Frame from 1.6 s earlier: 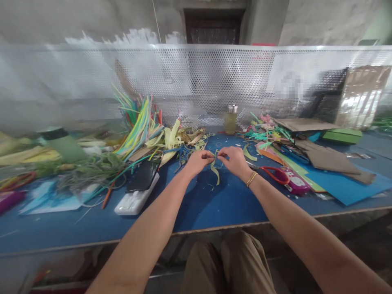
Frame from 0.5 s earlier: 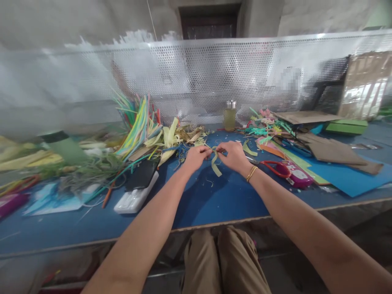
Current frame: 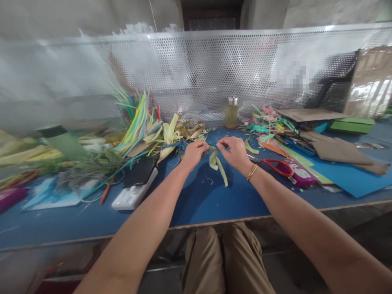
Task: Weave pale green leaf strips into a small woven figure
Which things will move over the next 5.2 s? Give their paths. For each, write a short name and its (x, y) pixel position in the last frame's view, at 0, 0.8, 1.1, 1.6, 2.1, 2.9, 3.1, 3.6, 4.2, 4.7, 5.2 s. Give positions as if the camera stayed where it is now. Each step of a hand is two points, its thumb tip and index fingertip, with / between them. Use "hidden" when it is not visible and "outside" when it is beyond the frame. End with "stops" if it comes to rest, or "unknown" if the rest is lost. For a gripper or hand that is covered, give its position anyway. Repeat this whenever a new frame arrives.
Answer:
pale green leaf strip weaving: (214, 153) (218, 154) (216, 155) (219, 162) (220, 163) (220, 159) (219, 159) (220, 159) (219, 157) (214, 149) (217, 151)
left hand: (208, 147)/(207, 152) (217, 151)/(215, 157) (217, 153)/(213, 158) (220, 161)/(216, 165) (224, 164)/(217, 167) (222, 159)/(217, 162) (222, 159)/(216, 162) (223, 158)/(217, 162) (222, 157)/(217, 161) (215, 146)/(213, 152) (217, 152)/(216, 151)
right hand: (219, 146)/(218, 150) (221, 143)/(220, 147) (219, 143)/(221, 152) (219, 145)/(215, 144) (218, 147)/(214, 151) (222, 144)/(223, 138) (224, 141)/(222, 136) (226, 135)/(232, 141) (225, 138)/(230, 139) (221, 140)/(223, 146) (219, 145)/(220, 148)

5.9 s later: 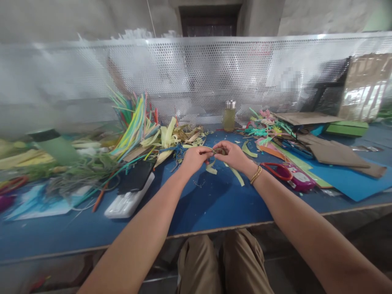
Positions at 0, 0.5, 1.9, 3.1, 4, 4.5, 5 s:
right hand: (216, 156)/(214, 152) (217, 152)/(218, 147) (217, 149)/(219, 151) (213, 153)/(216, 156) (215, 149)/(216, 151) stops

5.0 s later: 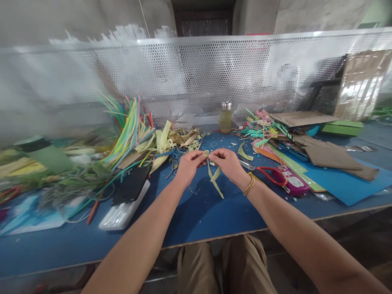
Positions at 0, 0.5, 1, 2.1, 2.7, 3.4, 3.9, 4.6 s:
right hand: (209, 156)/(211, 160) (210, 155)/(212, 160) (210, 156)/(210, 159) (206, 161)/(203, 163) (209, 156)/(213, 160) (211, 152)/(218, 157) (208, 157)/(209, 157) (209, 157)/(210, 160)

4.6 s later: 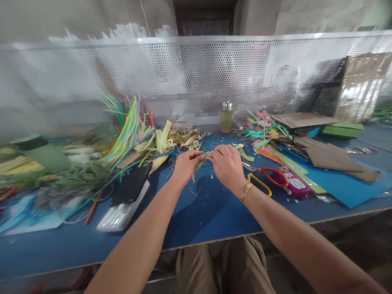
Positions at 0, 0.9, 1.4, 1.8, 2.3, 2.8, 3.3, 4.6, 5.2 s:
pale green leaf strip weaving: (206, 156) (208, 158) (205, 157) (204, 160) (203, 166) (207, 168) (205, 165) (200, 165) (204, 164)
left hand: (208, 157)/(206, 159) (210, 159)/(209, 161) (205, 157)/(201, 155) (203, 159)/(199, 157) (201, 165)/(202, 163) (206, 172)/(205, 168) (204, 166)/(201, 163) (199, 164)/(197, 161) (204, 165)/(199, 161)
right hand: (210, 158)/(211, 161) (213, 156)/(215, 160) (210, 162)/(208, 160) (209, 165)/(207, 162) (209, 169)/(199, 162) (210, 161)/(211, 163) (219, 152)/(223, 139) (210, 177)/(201, 180) (215, 152)/(206, 160)

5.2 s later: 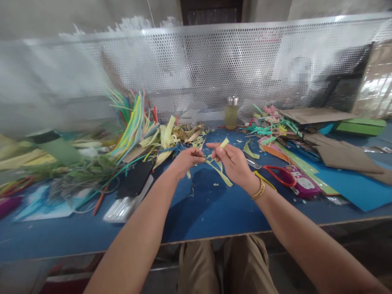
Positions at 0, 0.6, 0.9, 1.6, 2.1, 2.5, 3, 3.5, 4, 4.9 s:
left hand: (207, 161)/(203, 157) (210, 157)/(206, 160) (208, 155)/(205, 159) (210, 155)/(206, 158) (210, 157)/(209, 158) (208, 158)/(209, 158) (211, 157)/(211, 158) (213, 157)/(212, 155) (212, 153)/(207, 154) (214, 157)/(211, 159)
right hand: (218, 149)/(209, 156) (211, 158)/(210, 163) (210, 159)/(210, 162) (215, 158)/(216, 164) (213, 159)/(214, 165) (213, 158)/(212, 159) (215, 158)/(215, 163) (215, 155)/(213, 158) (219, 154)/(212, 152) (215, 153)/(216, 157)

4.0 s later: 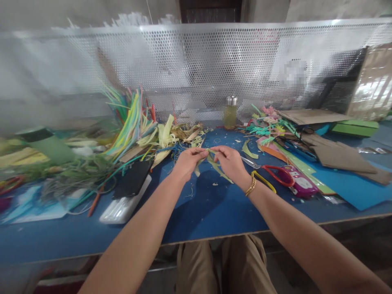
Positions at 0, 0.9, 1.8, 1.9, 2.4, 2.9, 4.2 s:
pale green leaf strip weaving: (209, 156) (209, 157) (218, 171) (217, 171) (209, 157) (209, 153) (216, 163)
left hand: (212, 153)/(207, 153) (213, 157)/(210, 159) (219, 171)/(217, 171) (218, 169)/(216, 169) (210, 155)/(205, 157) (209, 153)/(206, 153) (218, 164)/(213, 165)
right hand: (218, 154)/(211, 152) (214, 153)/(215, 157) (241, 133)/(243, 138) (240, 133)/(241, 137) (220, 148)/(224, 155) (228, 148)/(229, 152) (214, 152)/(216, 154)

